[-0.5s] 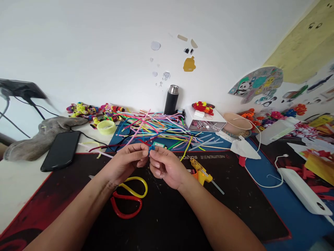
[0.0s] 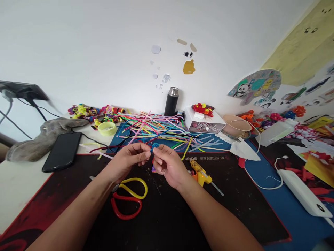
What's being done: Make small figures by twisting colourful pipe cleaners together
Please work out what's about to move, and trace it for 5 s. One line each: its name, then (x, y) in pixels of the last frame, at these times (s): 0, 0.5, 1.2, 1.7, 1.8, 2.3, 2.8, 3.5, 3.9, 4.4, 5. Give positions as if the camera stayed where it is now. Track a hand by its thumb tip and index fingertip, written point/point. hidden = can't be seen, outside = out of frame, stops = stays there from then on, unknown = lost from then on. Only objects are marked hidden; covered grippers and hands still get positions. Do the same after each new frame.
left hand: (153, 153)/(150, 152) (155, 152)/(150, 152) (147, 150)/(145, 152) (147, 150)/(145, 151) (146, 149)/(144, 150) (143, 144)/(148, 143) (150, 151)/(149, 152) (152, 150)/(151, 151) (146, 144)/(149, 147) (148, 147)/(147, 151) (152, 148)/(149, 152)

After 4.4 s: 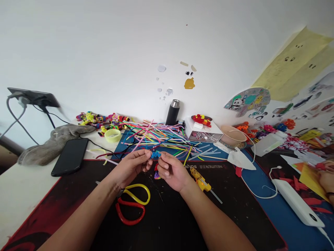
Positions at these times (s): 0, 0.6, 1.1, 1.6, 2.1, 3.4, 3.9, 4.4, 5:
left hand: (153, 154)/(151, 157) (157, 155)/(153, 159) (155, 156)/(152, 159) (155, 158)/(153, 158) (155, 161)/(156, 160) (153, 159)/(151, 164) (153, 157)/(151, 160) (155, 159)/(153, 164) (154, 156)/(153, 158)

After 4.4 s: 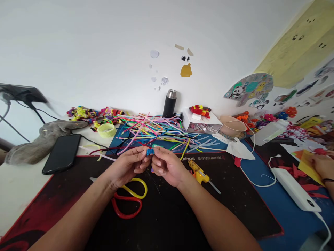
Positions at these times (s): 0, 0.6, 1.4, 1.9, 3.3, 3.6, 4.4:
left hand: (149, 153)/(148, 158) (148, 150)/(148, 152) (150, 152)/(148, 156) (150, 155)/(147, 159) (150, 152)/(147, 157) (149, 148)/(149, 150) (152, 151)/(147, 159)
right hand: (153, 149)/(155, 156) (154, 149)/(155, 153) (151, 151)/(153, 155) (151, 153)/(153, 158) (152, 151)/(153, 155) (152, 150)/(154, 154) (146, 158)/(146, 153)

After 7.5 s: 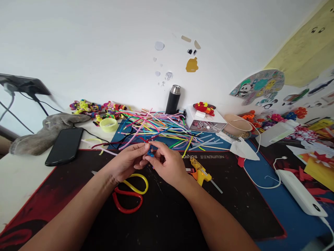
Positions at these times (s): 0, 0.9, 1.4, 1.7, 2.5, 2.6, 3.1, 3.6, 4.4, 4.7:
blue twisted pipe cleaner piece: (151, 152) (152, 150) (152, 150) (153, 149) (153, 146) stops
left hand: (153, 145)/(149, 153) (154, 146)/(146, 156) (154, 146)/(146, 156) (153, 146)/(146, 156) (154, 146)/(147, 156) (152, 143)/(147, 155) (153, 147)/(148, 151) (153, 150)/(153, 146) (151, 147)/(149, 150) (151, 147)/(150, 149)
right hand: (146, 156)/(147, 143) (149, 153)/(148, 147) (150, 153)/(148, 148) (149, 154)/(149, 145) (153, 148)/(154, 150) (154, 147)/(156, 150) (156, 144)/(158, 151) (157, 143)/(158, 149) (158, 141)/(158, 148) (157, 144)/(158, 150)

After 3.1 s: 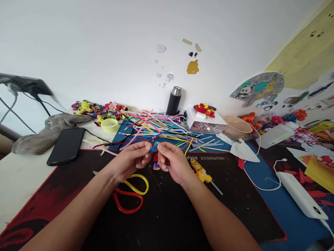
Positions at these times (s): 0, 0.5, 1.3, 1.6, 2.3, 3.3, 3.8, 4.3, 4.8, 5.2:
blue twisted pipe cleaner piece: (154, 147) (155, 146) (154, 146) (154, 147) (154, 146) (153, 147) (153, 147) (159, 142) (160, 143) (158, 145)
left hand: (154, 147)/(149, 151) (154, 151)/(154, 147) (152, 148)/(150, 150) (152, 148)/(151, 150) (156, 152)/(153, 142) (155, 150)/(154, 146) (156, 150)/(153, 145) (155, 150)/(153, 142) (155, 147)/(151, 140) (157, 150)/(155, 143)
right hand: (157, 145)/(159, 152) (158, 144)/(159, 150) (159, 142)/(159, 149) (158, 145)/(159, 151) (158, 144)/(159, 147) (157, 145)/(158, 149) (157, 145)/(158, 149) (163, 139)/(165, 147) (164, 140)/(165, 145) (161, 142)/(161, 149)

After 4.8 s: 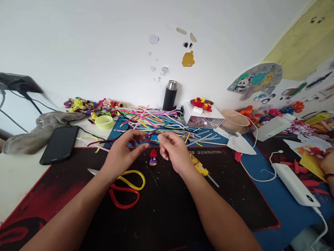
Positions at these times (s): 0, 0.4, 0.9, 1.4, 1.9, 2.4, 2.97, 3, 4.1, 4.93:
blue twisted pipe cleaner piece: (154, 138) (152, 140) (151, 142) (150, 142) (148, 142) (148, 141) (147, 141) (147, 142) (145, 144) (140, 137)
yellow hot glue gun: (198, 165) (198, 165) (198, 165) (198, 165) (198, 165) (198, 165) (198, 165) (198, 165) (195, 177) (179, 159)
small pink craft piece: hidden hidden (190, 165) (190, 165) (183, 166) (177, 167) (167, 153) (163, 155) (155, 160) (155, 160)
left hand: (150, 143)/(146, 135) (151, 146)/(149, 138) (149, 146)/(151, 144) (147, 145)/(149, 144) (147, 144)/(147, 141) (145, 143)/(146, 140) (146, 144)/(147, 141) (146, 144)/(147, 141) (147, 146)/(149, 142) (145, 141)/(140, 139)
right hand: (158, 135)/(160, 140) (155, 137)/(156, 144) (151, 140)/(152, 146) (149, 143)/(151, 146) (161, 149)/(163, 155) (178, 167)/(179, 163) (171, 152)/(171, 148) (172, 152)/(171, 148) (193, 173)/(202, 177) (188, 156)/(190, 159)

